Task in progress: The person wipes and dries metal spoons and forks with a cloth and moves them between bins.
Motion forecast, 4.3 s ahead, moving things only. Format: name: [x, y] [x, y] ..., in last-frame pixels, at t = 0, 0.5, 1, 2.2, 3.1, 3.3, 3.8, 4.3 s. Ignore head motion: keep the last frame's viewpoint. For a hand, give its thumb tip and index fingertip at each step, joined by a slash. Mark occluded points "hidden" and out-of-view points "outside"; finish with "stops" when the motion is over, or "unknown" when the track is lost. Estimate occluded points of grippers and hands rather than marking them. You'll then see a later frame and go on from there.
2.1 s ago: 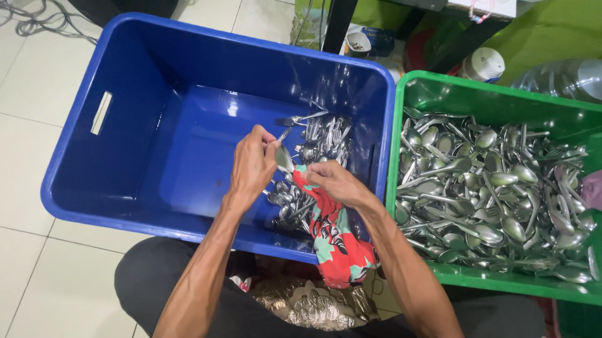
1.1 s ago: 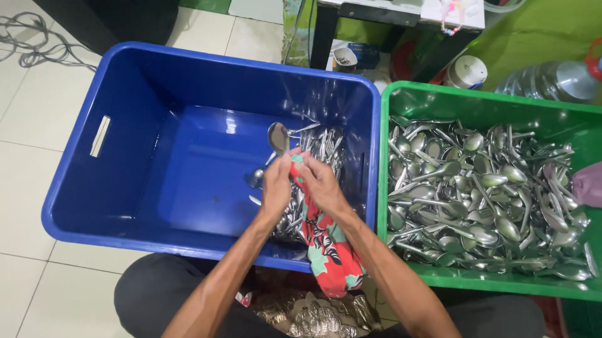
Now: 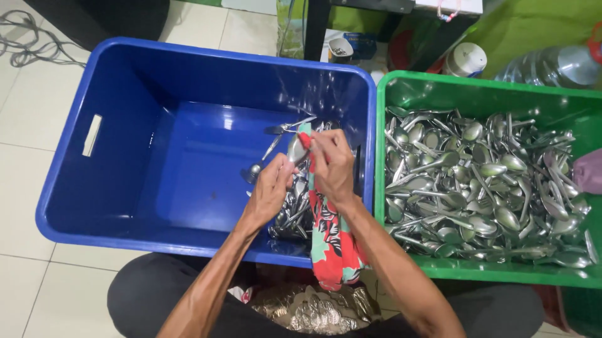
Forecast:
red floral cloth: [331, 230] [330, 230] [327, 242] [329, 241] [331, 240] [329, 229] [324, 254] [311, 259]
metal spoon: [293, 161] [296, 162] [281, 171] [267, 152] [292, 160] [297, 162] [274, 151] hidden
left hand: [288, 164]/[293, 174] [295, 175]/[291, 176] [272, 146]/[291, 140] [244, 136]/[255, 145] [291, 168]/[300, 160] [291, 170]/[290, 152] [262, 147]/[278, 138] [315, 110]/[328, 84]
right hand: [315, 142]/[311, 133] [310, 143]/[309, 137] [290, 159]/[288, 154] [286, 165]/[283, 145] [301, 158]/[294, 137] [313, 143]/[309, 137] [275, 183]/[269, 176] [273, 219]/[271, 213]

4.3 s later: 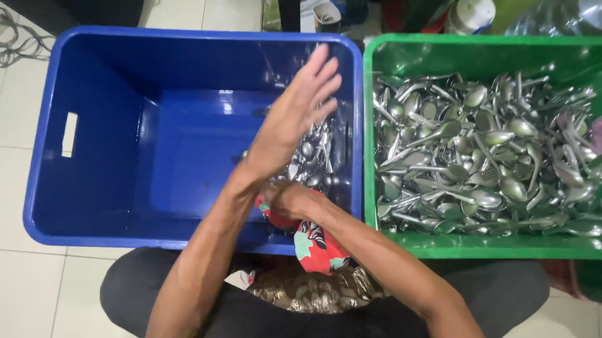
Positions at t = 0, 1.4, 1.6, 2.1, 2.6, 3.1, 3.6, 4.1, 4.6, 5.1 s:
red floral cloth: [313, 240] [317, 230] [325, 211] [316, 208] [312, 218] [317, 234] [317, 226] [318, 221] [325, 214] [325, 233]
metal spoon: hidden hidden [223, 122] [246, 131] [258, 136] [195, 117] [269, 139] [268, 122] [302, 95] [234, 128]
left hand: [293, 86]/[307, 53] [262, 91]/[264, 87] [207, 109]/[207, 108] [242, 131]/[241, 132] [246, 126]/[244, 130] [162, 94]/[164, 106] [258, 124]/[259, 125] [251, 120]/[254, 124] [317, 177]/[303, 186] [247, 129]/[259, 125]
right hand: [271, 203]/[269, 197] [280, 175]/[280, 173] [305, 136]/[311, 127] [291, 129]/[283, 136] [267, 150]/[267, 154] [278, 175]/[288, 184] [274, 152]/[271, 158] [284, 157]/[281, 163] [310, 124]/[303, 130] [285, 166]/[284, 170]

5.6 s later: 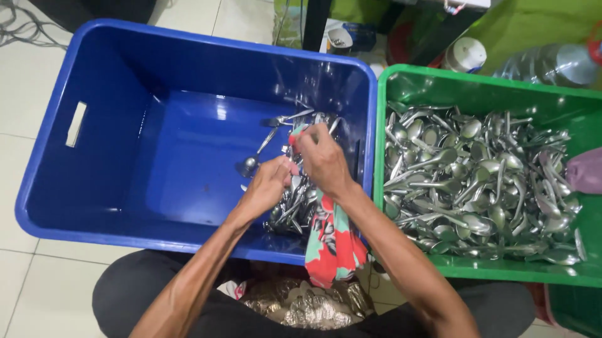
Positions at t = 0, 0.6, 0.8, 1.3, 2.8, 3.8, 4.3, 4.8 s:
red floral cloth: [330, 233] [330, 230] [330, 227] [329, 246] [322, 245] [322, 238] [331, 237] [329, 236]
metal spoon: [291, 158] [292, 159] [284, 155] [293, 150] [282, 170] [264, 136] [301, 157] [298, 160]
left hand: [285, 163]/[293, 175] [283, 165]/[294, 174] [278, 162]/[285, 164] [283, 165]/[285, 169] [270, 125]/[285, 127] [269, 139]/[279, 133] [295, 158]/[303, 172] [298, 162]/[300, 160]
right hand: [300, 145]/[300, 141] [309, 137]/[307, 137] [324, 133]/[322, 122] [299, 154]/[289, 146] [295, 164]/[292, 156] [297, 171]/[294, 178] [307, 146]/[307, 136] [310, 144]/[309, 136]

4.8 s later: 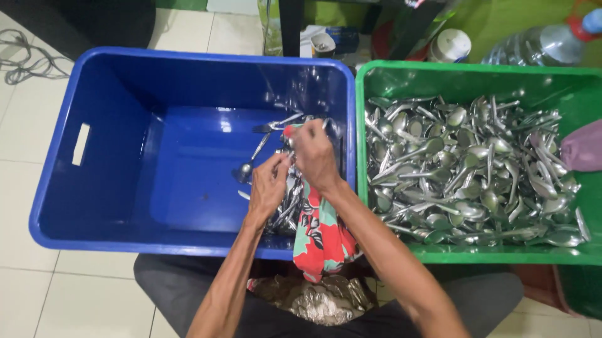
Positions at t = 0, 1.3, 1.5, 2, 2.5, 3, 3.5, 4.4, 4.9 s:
red floral cloth: [320, 225] [315, 236] [313, 239] [309, 250] [312, 256] [310, 248] [313, 217] [301, 213] [308, 221]
metal spoon: [287, 156] [258, 165] [221, 146] hidden hidden hidden hidden hidden hidden
metal spoon: hidden hidden hidden hidden hidden hidden [257, 143] [256, 141] [256, 163]
left hand: [287, 157]/[290, 156] [237, 132]/[249, 134] [184, 117]/[196, 116] [277, 110]/[274, 103] [299, 149]/[280, 146] [274, 152]/[270, 151] [230, 140]/[232, 145] [247, 148]/[245, 152] [242, 147]/[243, 154]
right hand: [296, 139]/[294, 132] [267, 178]/[274, 186] [268, 190]/[279, 196] [288, 211]/[292, 212] [284, 222]/[290, 223] [287, 211]/[290, 213] [301, 147]/[296, 143] [269, 151]/[265, 137] [268, 172]/[282, 172]

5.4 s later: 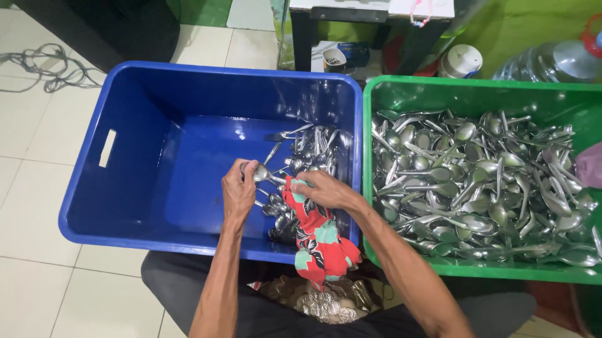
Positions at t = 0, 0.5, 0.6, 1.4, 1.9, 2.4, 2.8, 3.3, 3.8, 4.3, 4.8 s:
red floral cloth: [319, 235] [322, 229] [318, 228] [326, 224] [320, 229] [321, 220] [318, 229] [320, 219] [321, 226] [320, 212] [332, 209]
metal spoon: [273, 178] [293, 143] [291, 145] [277, 157] [292, 177] [280, 168] [286, 175] [292, 172] [290, 167] [287, 161] [272, 152]
left hand: [253, 160]/[254, 166] [244, 155]/[257, 168] [266, 165]/[262, 168] [271, 165]/[280, 170] [287, 181]/[291, 192] [275, 178]/[284, 183] [283, 181]/[287, 191] [285, 184]/[287, 183] [285, 182]/[289, 185] [300, 179]/[294, 181] [284, 174]/[283, 170]
right hand: [292, 186]/[301, 189] [313, 160]/[314, 168] [310, 160]/[312, 166] [316, 157]/[318, 153] [302, 157]/[302, 155] [321, 145]/[324, 135] [295, 160]/[292, 150] [319, 146]/[317, 142] [295, 158]/[298, 155] [328, 145]/[318, 146] [363, 177]/[348, 161]

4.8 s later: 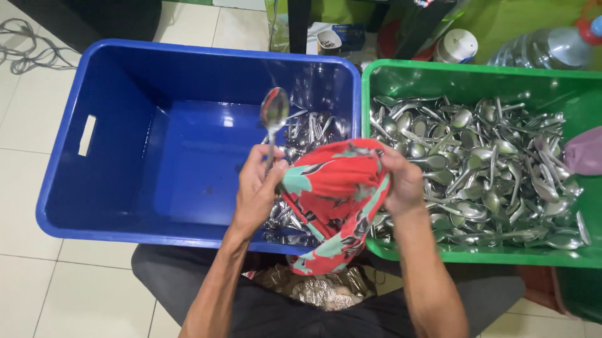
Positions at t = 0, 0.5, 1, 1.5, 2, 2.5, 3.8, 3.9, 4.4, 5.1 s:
red floral cloth: [334, 197] [328, 191] [325, 207] [319, 195] [349, 167] [326, 220] [324, 228] [323, 225] [329, 229] [324, 221]
metal spoon: [272, 136] [280, 143] [307, 134] [333, 126] [389, 51] [288, 131] hidden hidden [284, 166] [287, 159]
left hand: [284, 160]/[284, 156] [278, 161]/[287, 162] [307, 182]/[313, 188] [309, 176]/[310, 171] [335, 229]/[336, 243] [300, 131]/[306, 117] [279, 169]/[288, 176] [283, 171]/[288, 180] [285, 174]/[290, 169] [285, 172]/[285, 165]
right hand: [367, 164]/[351, 146] [343, 150]/[342, 127] [328, 136]/[327, 131] [321, 152]/[315, 147] [380, 77]/[362, 72] [300, 153]/[288, 156] [289, 162]/[286, 152] [294, 147]/[292, 140] [286, 151]/[290, 149] [306, 131]/[307, 139]

